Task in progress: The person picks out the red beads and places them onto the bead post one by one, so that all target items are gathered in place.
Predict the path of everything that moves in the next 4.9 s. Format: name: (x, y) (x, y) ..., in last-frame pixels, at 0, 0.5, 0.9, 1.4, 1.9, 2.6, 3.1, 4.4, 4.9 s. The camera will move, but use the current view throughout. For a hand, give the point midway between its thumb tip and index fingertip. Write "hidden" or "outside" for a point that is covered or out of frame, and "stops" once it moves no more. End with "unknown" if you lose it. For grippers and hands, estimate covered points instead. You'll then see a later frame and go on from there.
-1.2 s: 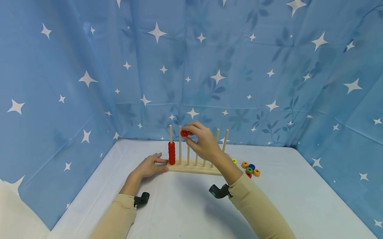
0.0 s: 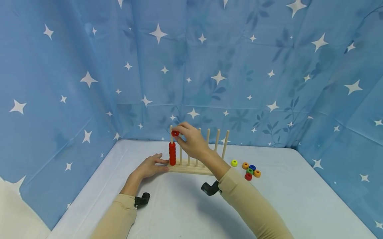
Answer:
red bead: (175, 133) (173, 127) (173, 125) (171, 125) (171, 125) (171, 125) (171, 125) (172, 140) (172, 140)
right hand: (176, 134) (174, 128) (173, 126) (172, 126) (171, 126) (172, 126) (171, 126) (172, 124) (175, 123)

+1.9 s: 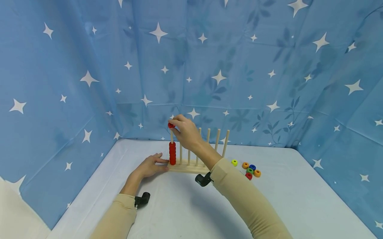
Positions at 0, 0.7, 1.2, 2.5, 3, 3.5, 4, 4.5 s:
red bead: (171, 125) (171, 124) (171, 125) (172, 140) stops
right hand: (172, 126) (172, 126) (172, 126) (173, 124) (176, 123) (182, 129) (190, 134) (195, 139)

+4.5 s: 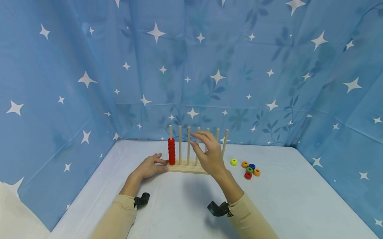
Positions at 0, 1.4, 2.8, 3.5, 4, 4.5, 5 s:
right hand: (193, 139) (220, 132) (242, 140) (244, 151) (248, 157) (249, 165) (250, 171)

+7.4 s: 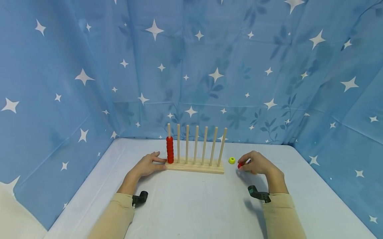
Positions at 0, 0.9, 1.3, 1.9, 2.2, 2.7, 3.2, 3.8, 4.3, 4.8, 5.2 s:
red bead: (241, 165) (240, 149) (239, 143) (234, 138) (230, 136) (225, 136) (216, 139) (206, 140) (199, 137) (190, 135) (185, 132)
right hand: (242, 168) (241, 149) (240, 143) (236, 138) (233, 137) (228, 137) (218, 139) (208, 141) (200, 138) (192, 136) (187, 133)

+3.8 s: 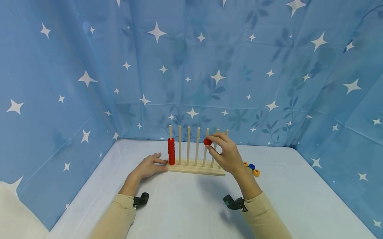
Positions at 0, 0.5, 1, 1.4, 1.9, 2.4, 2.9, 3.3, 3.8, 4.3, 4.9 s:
red bead: (208, 141) (200, 139) (192, 136) (187, 134) (182, 131) (178, 128) (175, 125) (172, 124) stops
right hand: (209, 143) (201, 140) (194, 137) (188, 134) (184, 131) (179, 128) (176, 125) (174, 125) (171, 126) stops

